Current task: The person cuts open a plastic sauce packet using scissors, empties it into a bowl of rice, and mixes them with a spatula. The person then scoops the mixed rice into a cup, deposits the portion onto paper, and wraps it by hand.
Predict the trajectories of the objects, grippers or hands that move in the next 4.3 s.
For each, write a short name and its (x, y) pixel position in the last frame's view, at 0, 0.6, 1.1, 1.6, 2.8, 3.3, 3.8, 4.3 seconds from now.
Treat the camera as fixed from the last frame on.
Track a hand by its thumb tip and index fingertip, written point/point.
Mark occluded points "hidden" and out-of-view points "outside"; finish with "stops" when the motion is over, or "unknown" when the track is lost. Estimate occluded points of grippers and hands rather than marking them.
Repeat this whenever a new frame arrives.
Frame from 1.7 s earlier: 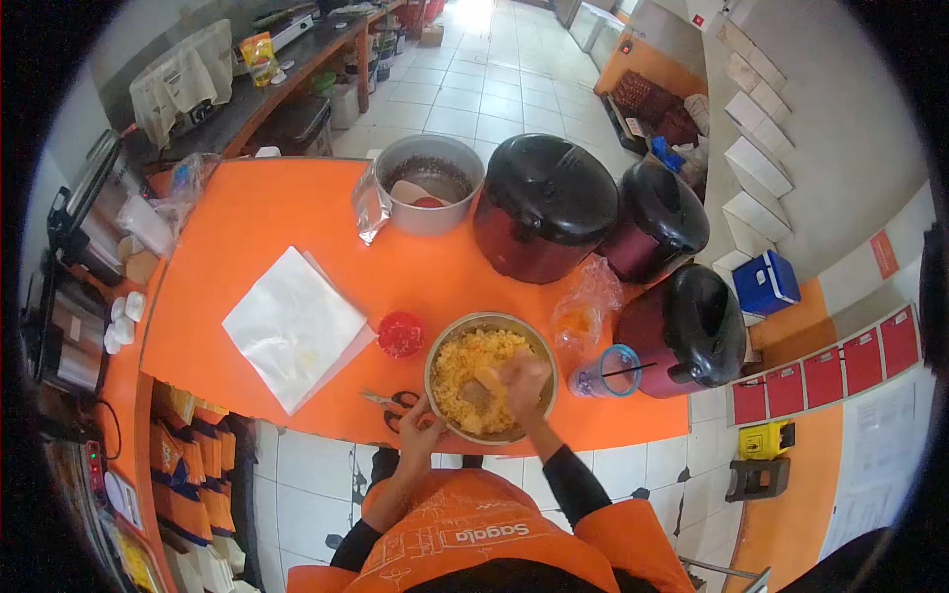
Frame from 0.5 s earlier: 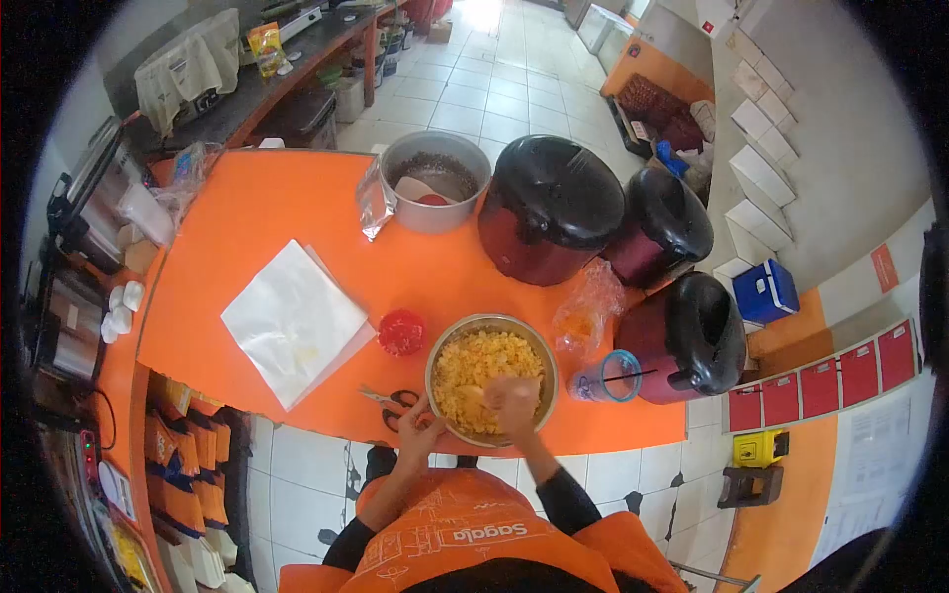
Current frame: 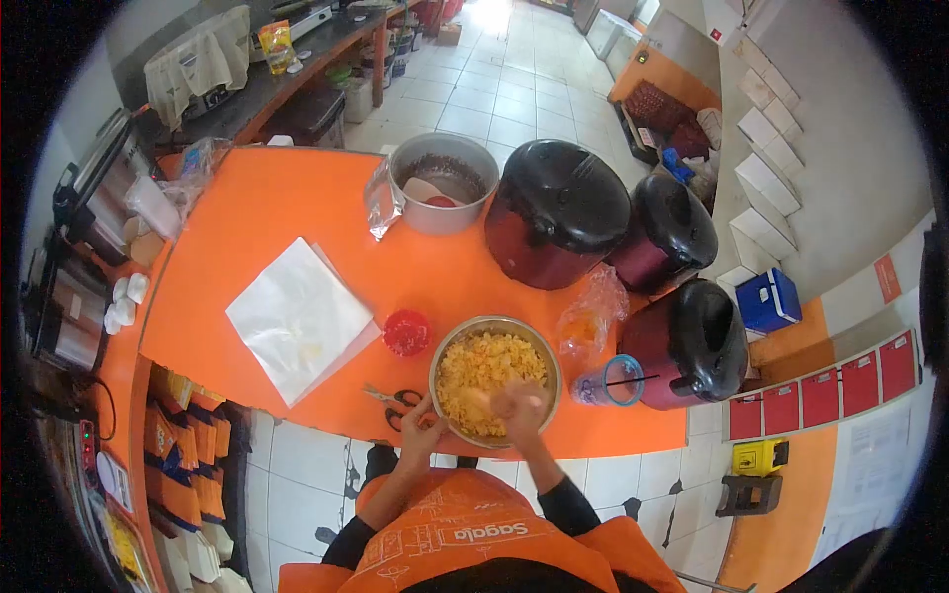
orange rice spatula: (486, 402) (483, 409) (480, 402) (528, 373) (482, 399) (492, 386) (531, 372) (456, 347)
left hand: (449, 419)/(439, 390) (449, 418)/(439, 389) (449, 419)/(440, 391) (429, 387)/(416, 359) (440, 413)/(427, 384) stops
right hand: (501, 393)/(492, 403) (496, 396)/(487, 408) (489, 388)/(485, 407) (589, 355)/(565, 378) (478, 438)/(485, 441) (524, 373)/(520, 393) (584, 340)/(575, 362) (467, 314)/(475, 329)

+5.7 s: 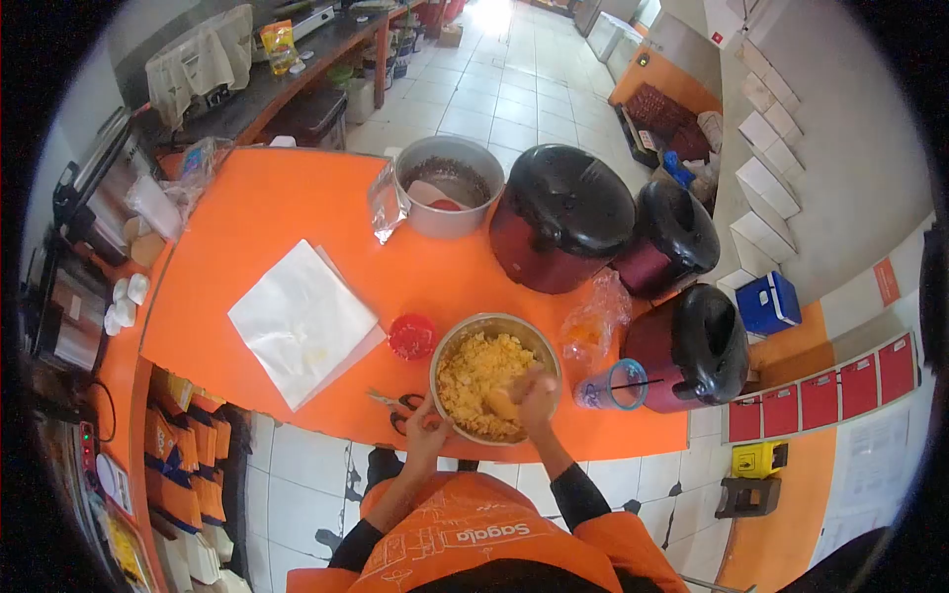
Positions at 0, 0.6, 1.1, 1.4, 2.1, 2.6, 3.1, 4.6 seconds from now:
orange rice spatula: (503, 402) (467, 410) (477, 374) (471, 361) (483, 360) (508, 334) (484, 403) (507, 394)
right hand: (525, 380)/(518, 400) (524, 386)/(509, 404) (531, 362)/(511, 382) (530, 353)/(505, 369) (554, 340)/(530, 346) (526, 296)/(525, 321) (456, 447)/(470, 447) (528, 358)/(531, 380)

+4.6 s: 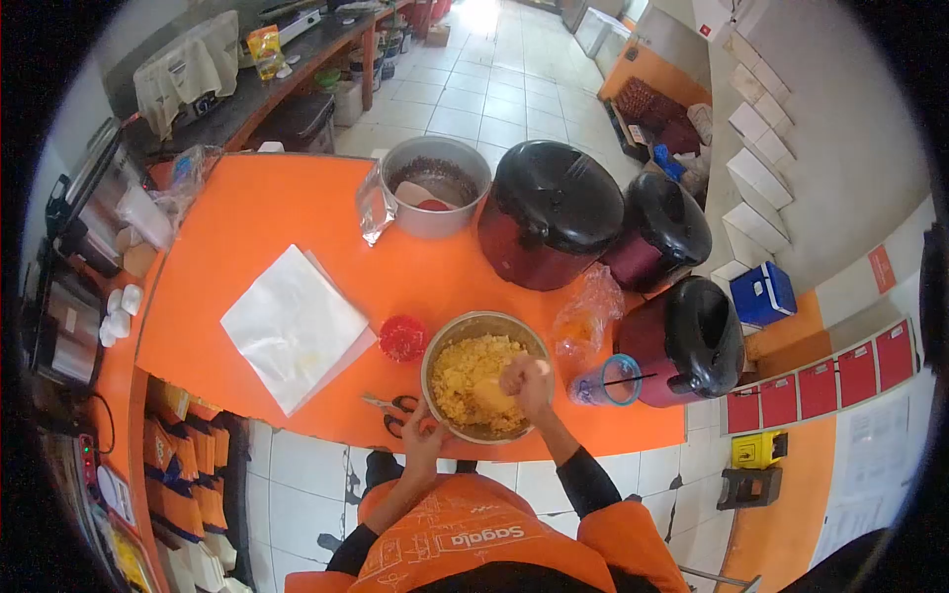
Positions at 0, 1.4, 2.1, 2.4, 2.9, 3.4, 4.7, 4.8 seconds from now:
orange rice spatula: (498, 393) (503, 381) (489, 389) (509, 384) (484, 355) (495, 352) (466, 401) (472, 406)
right hand: (518, 356)/(522, 378) (531, 357)/(520, 367) (467, 402)/(466, 404) (502, 371)/(495, 383) (506, 332)/(500, 357) (509, 328)/(508, 356) (436, 429)/(435, 424) (439, 438)/(439, 435)

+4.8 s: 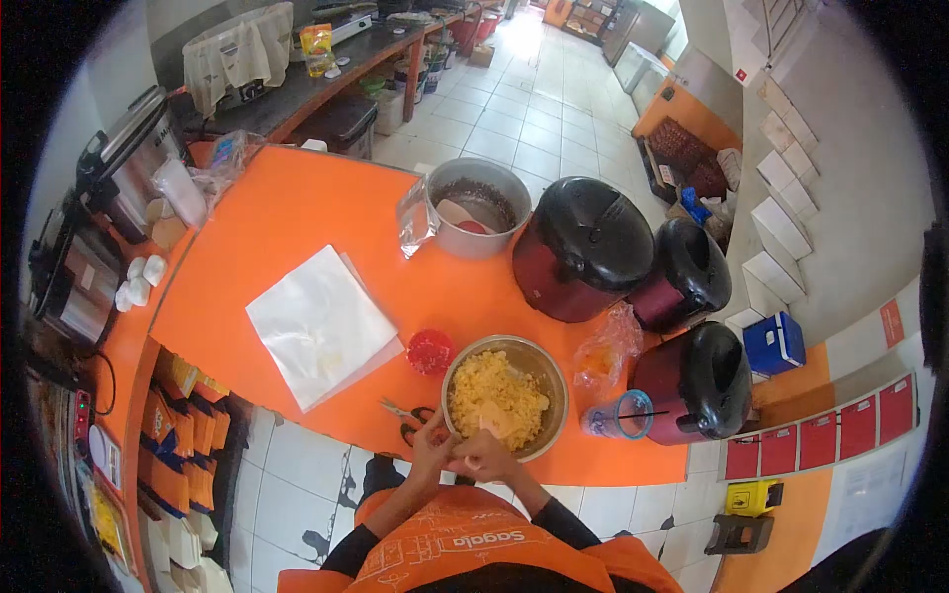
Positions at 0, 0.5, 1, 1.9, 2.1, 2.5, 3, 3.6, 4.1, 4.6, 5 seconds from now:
orange rice spatula: (492, 424) (511, 407) (515, 420) (562, 407) (541, 428) (495, 427) (511, 423) (504, 408) (554, 371) (498, 396) (487, 407)
small red cup: (430, 351) (428, 354) (427, 363) (469, 379) (472, 411) (482, 415) (478, 415) (482, 393) (480, 386) (478, 384) (472, 374)
left hand: (461, 433)/(450, 403) (439, 374)/(399, 331) (450, 392)/(402, 343) (484, 414)/(471, 359) (474, 435)/(491, 386) (482, 439)/(500, 391) (478, 442)/(502, 398) (494, 422)/(495, 366) (487, 421)/(492, 364) (492, 416)/(496, 364) (495, 401)/(475, 362)
right hand: (457, 452)/(456, 448) (533, 412)/(522, 422) (544, 445)/(540, 435) (584, 418)/(590, 423) (565, 430)/(567, 438) (507, 459)/(511, 448) (534, 438)/(536, 442) (521, 476)/(527, 442) (597, 404)/(577, 401) (516, 437)/(513, 411) (520, 462)/(522, 435)

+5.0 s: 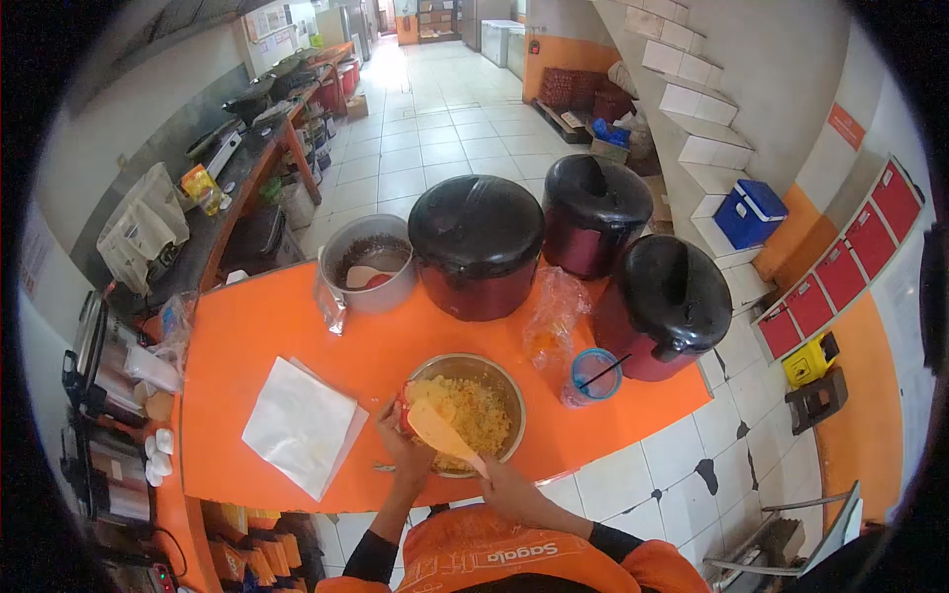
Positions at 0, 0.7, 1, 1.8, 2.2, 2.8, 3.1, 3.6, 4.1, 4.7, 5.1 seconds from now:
orange rice spatula: (443, 434) (448, 418) (453, 410) (439, 423) (481, 405) (487, 400) stops
small red cup: (417, 412) (426, 431) (416, 426) (415, 429) (398, 430) (289, 412) (301, 452) (293, 451) (467, 422) stops
white wrapping paper sheet: (301, 425) (301, 425) (301, 425) (301, 425) (301, 425) (301, 425) (301, 425) (301, 425) (315, 450) (303, 462) (308, 442)
molded portion of yellow rice: hidden (434, 428) (425, 423) (398, 438) (381, 447) hidden hidden hidden (256, 462) (256, 462) hidden
left hand: (441, 428)/(397, 404) (446, 453)/(405, 426) (438, 449)/(397, 415) (441, 457)/(408, 414) (426, 462)/(373, 430) (304, 458)/(264, 448) (300, 486)/(265, 453) (297, 494)/(266, 453) (286, 506)/(287, 498) (265, 502)/(264, 494) (257, 458)/(254, 454)
right hand: (483, 474)/(475, 448) (479, 451)/(467, 435) (488, 455)/(476, 437) (482, 456)/(480, 448) (474, 433)/(476, 396) (271, 420)/(268, 403) (283, 465)/(269, 443) (278, 469)/(265, 443) (359, 476)/(364, 448) (332, 490)/(335, 489) (322, 440)/(328, 440)

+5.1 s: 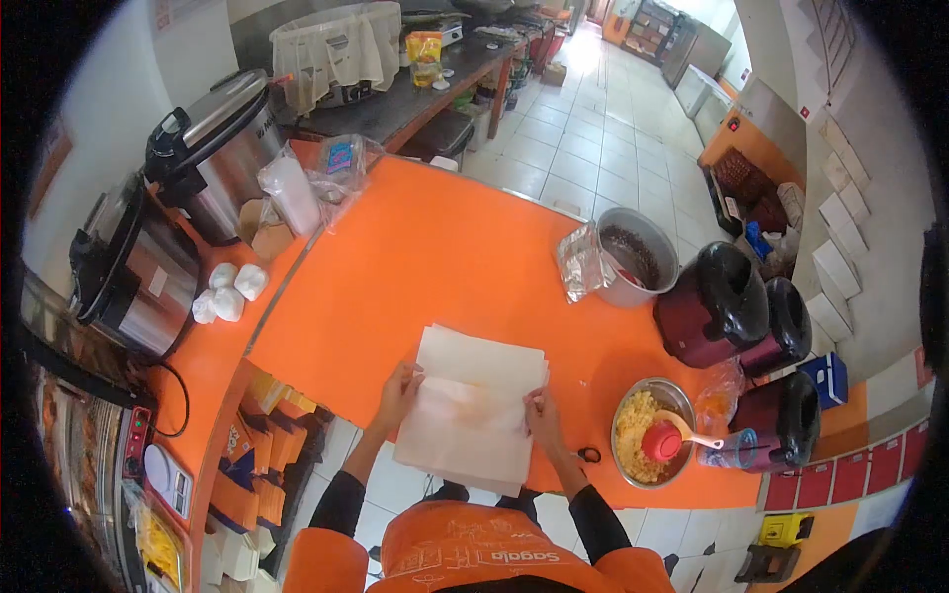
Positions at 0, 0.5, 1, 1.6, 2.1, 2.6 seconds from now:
white wrapping paper sheet: (474, 385) (473, 390) (472, 393) (475, 412) (483, 407) (480, 396)
left hand: (420, 382)/(417, 375) (460, 437)/(465, 413) (455, 432)/(473, 403) (454, 423)/(476, 408) (486, 423)/(490, 395) (479, 423)/(485, 381)
right hand: (525, 401)/(529, 403) (501, 373)/(501, 353) (491, 384)/(491, 376) (495, 445)/(493, 419) (505, 420)/(512, 401) (495, 430)/(493, 415)

